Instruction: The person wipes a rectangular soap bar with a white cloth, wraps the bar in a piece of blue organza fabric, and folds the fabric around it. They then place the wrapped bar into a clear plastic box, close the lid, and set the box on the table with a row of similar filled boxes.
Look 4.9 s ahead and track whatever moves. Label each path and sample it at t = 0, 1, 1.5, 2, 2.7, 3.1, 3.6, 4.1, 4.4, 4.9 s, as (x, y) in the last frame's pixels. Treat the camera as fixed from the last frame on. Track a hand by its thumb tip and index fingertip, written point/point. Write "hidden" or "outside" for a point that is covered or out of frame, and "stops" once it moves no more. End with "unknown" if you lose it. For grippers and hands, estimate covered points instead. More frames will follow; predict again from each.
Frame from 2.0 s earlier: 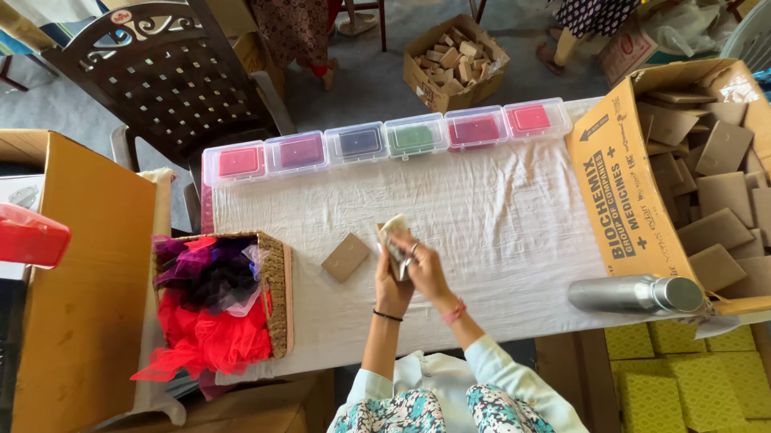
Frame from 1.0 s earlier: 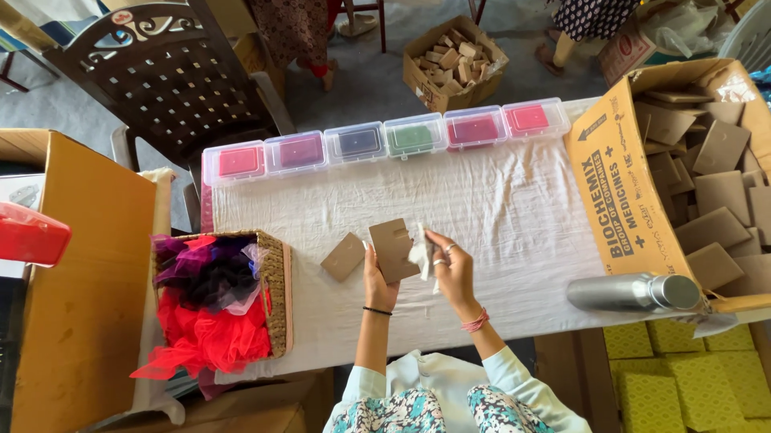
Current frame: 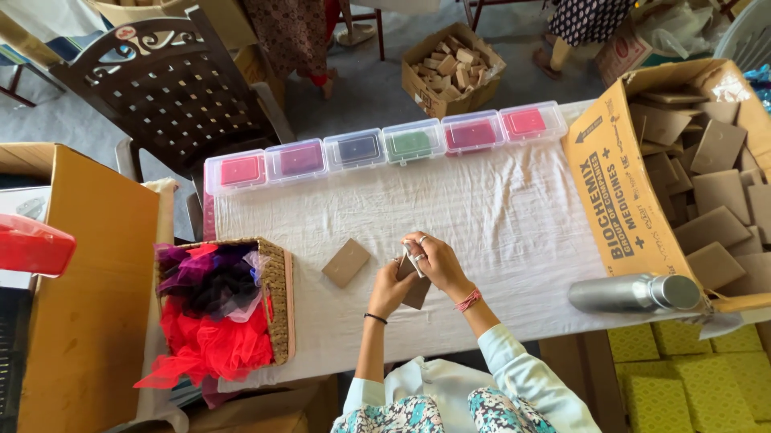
tan rectangular soap bar: (414, 286) (400, 262) (415, 273) (393, 251) (409, 262) (397, 263) (396, 261) (408, 257) (377, 247) (421, 248)
white wiping cloth: (410, 254) (433, 243) (433, 231) (403, 248) (409, 247) (410, 246) (398, 245) (415, 239) (402, 266) (435, 270)
left hand: (417, 274)/(414, 266) (402, 256)/(396, 255) (415, 270)/(409, 256) (377, 253)/(390, 259) (398, 252)/(409, 242) (385, 252)/(406, 241) (375, 252)/(397, 237) (390, 252)/(399, 256) (359, 253)/(366, 245) (373, 264)/(341, 249)
right hand: (409, 242)/(405, 240) (444, 251)/(440, 232) (440, 223)/(435, 213) (413, 275)/(391, 259) (421, 261)/(407, 237) (406, 272)/(382, 244) (394, 273)/(377, 244) (420, 237)/(412, 233) (403, 266)/(399, 258) (440, 264)/(439, 259)

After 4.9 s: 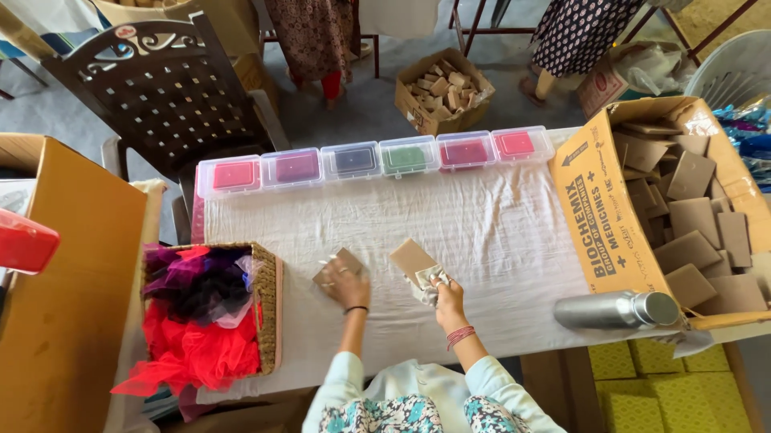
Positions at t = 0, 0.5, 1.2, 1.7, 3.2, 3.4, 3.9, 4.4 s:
tan rectangular soap bar: (414, 261) (421, 263) (377, 279) (407, 283) (403, 281) (406, 279) (399, 268) (381, 259)
tan rectangular soap bar: (339, 271) (389, 291) (388, 292) (388, 292) (401, 282) (405, 279) hidden hidden
white wiping cloth: (428, 284) (436, 286) (451, 292) (423, 295) (418, 291) (421, 289) (402, 272) (397, 264)
left hand: (366, 275)/(335, 258) (382, 307)/(379, 269) (364, 286)/(363, 285) (404, 302)/(398, 297) (386, 275)/(397, 260) (390, 273)/(403, 259) (376, 269)/(401, 262) (363, 254)/(395, 244)
right hand: (433, 278)/(432, 273) (443, 279)/(439, 273) (458, 283)/(456, 275) (416, 288)/(418, 276) (401, 297)/(413, 271) (404, 297)/(417, 271) (404, 288)/(404, 266) (403, 272)/(391, 246)

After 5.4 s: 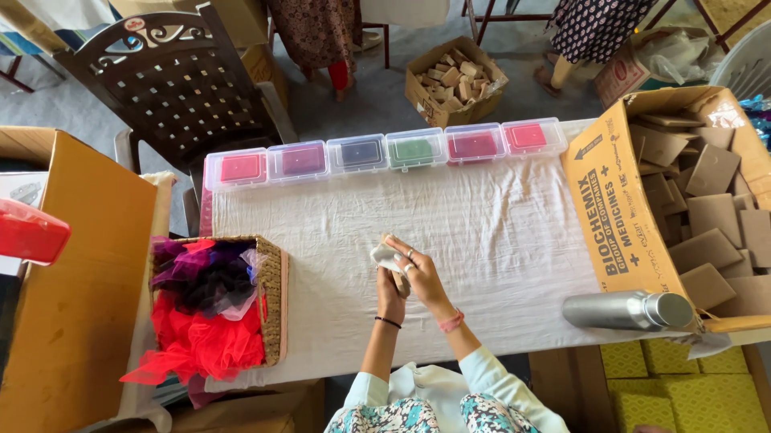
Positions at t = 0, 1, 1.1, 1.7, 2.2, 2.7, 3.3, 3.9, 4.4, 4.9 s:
tan rectangular soap bar: (396, 275) (389, 279) (385, 270) (382, 262) (385, 263) (395, 269) (391, 280) (389, 260) (385, 269) (380, 271)
white wiping cloth: (387, 255) (398, 259) (395, 265) (388, 273) (391, 271) (411, 258) (388, 254) (391, 275) stops
left hand: (382, 257)/(398, 246) (371, 257)/(391, 248) (370, 255)/(388, 245) (368, 256)/(382, 244) (373, 259)/(386, 244) (372, 258)/(381, 240) (378, 257)/(394, 251) (371, 254)/(382, 240) (362, 260)/(379, 250) (357, 259)/(373, 251)
right hand: (400, 257)/(388, 240) (398, 276)/(394, 252) (397, 286)/(389, 262) (393, 291)/(381, 269) (398, 296)/(388, 264) (413, 269)/(410, 259) (404, 266)/(396, 252) (404, 289)/(398, 270) (401, 300)/(390, 279) (410, 289)/(401, 271)

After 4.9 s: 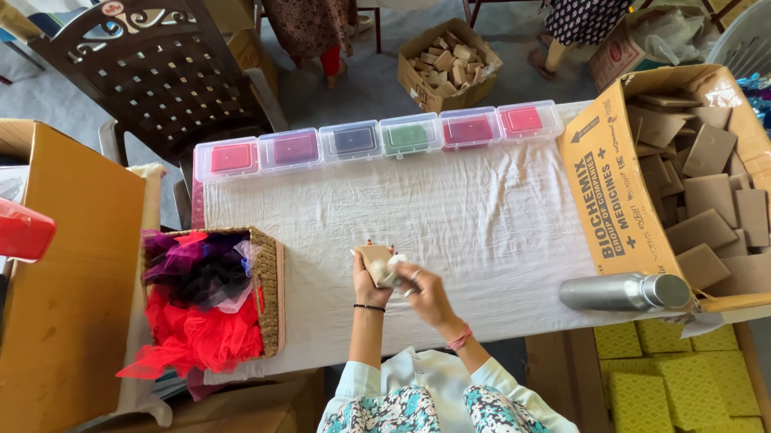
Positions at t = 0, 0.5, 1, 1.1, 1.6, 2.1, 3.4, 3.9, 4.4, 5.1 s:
tan rectangular soap bar: (376, 262) (373, 265) (377, 269) (378, 267) (381, 262) (382, 251) (398, 270) (400, 275) (409, 270) (397, 258)
white wiping cloth: (389, 271) (401, 265) (413, 286) (422, 273) (396, 280) (384, 264) (392, 240) (394, 244) (403, 240) (428, 283)
left hand: (353, 251)/(368, 242) (345, 259)/(365, 249) (355, 257)/(373, 254) (352, 259)/(372, 252) (357, 254)/(377, 250) (363, 244)/(379, 237) (378, 251)/(394, 238) (379, 252)/(393, 237) (389, 248)/(407, 238) (364, 242)/(386, 228)
right hand: (405, 280)/(396, 262) (419, 273)/(410, 257) (413, 283)/(404, 278) (424, 275)/(417, 269) (409, 283)/(397, 274) (403, 267)/(389, 253) (396, 249)/(388, 230) (398, 254)/(386, 233) (413, 253)/(395, 223) (444, 260)/(430, 253)

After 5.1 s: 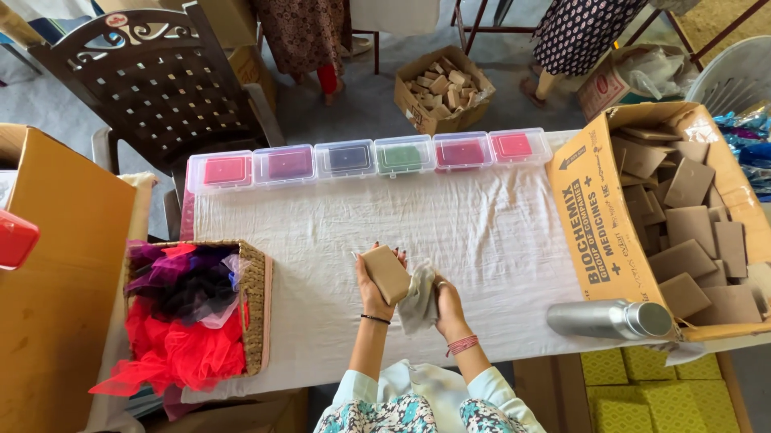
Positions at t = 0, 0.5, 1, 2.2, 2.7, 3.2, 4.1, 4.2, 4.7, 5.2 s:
tan rectangular soap bar: (388, 273) (393, 282) (402, 276) (397, 279) (401, 278) (397, 280) (356, 262) stops
tan rectangular soap bar: hidden hidden hidden (392, 281) (396, 280) (391, 282) (359, 266) stops
white wiping cloth: (418, 298) (401, 301) (411, 259) (423, 282) (413, 285) (410, 288) (517, 270) (507, 264) (514, 271) (514, 271)
left hand: (356, 256)/(378, 243) (385, 258)/(366, 249) (399, 271)/(387, 244) (396, 270)/(383, 254) (399, 273)/(406, 258) (397, 274)/(403, 280) (369, 311)/(333, 294) (360, 347)/(323, 333) (341, 395)/(311, 384) (258, 347)/(247, 336)
right hand: (434, 276)/(421, 268) (406, 302)/(397, 275) (415, 261)/(405, 242) (409, 300)/(414, 251) (392, 322)/(402, 252) (392, 318)/(407, 256) (492, 271)/(538, 256) (484, 273)/(521, 253) (481, 295)/(500, 272) (467, 309)/(482, 294)

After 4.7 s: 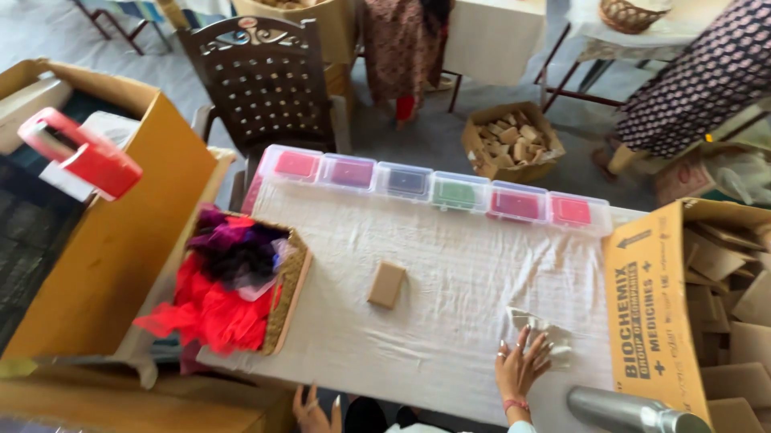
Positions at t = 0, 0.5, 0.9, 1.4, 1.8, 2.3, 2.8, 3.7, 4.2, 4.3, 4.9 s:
black organza fabric: (246, 262) (246, 262) (246, 262) (279, 255) (437, 324) (458, 332) (460, 333) (454, 338) (339, 340) (285, 315) (250, 294)
pale pink organza fabric: (258, 286) (258, 286) (258, 286) (258, 286) (258, 286) (258, 286) (335, 311) (252, 263) stops
left hand: (337, 401)/(312, 381) (277, 329)/(270, 316) (253, 288)/(239, 269) (271, 255)/(277, 244) (410, 280)/(429, 285) (371, 314)/(356, 305) (331, 312)/(335, 307) (311, 289)/(281, 274) (321, 333)/(331, 313) (279, 320)/(259, 295) (253, 293)/(247, 291)
right hand: (501, 343)/(526, 325) (482, 353)/(502, 342) (472, 364)/(477, 354) (482, 348)/(485, 333) (443, 350)/(431, 312) (474, 328)/(467, 323) (472, 331)/(466, 326) (454, 334)/(460, 321) (393, 334)/(385, 317) (381, 308)/(376, 294) (280, 278)/(287, 252)

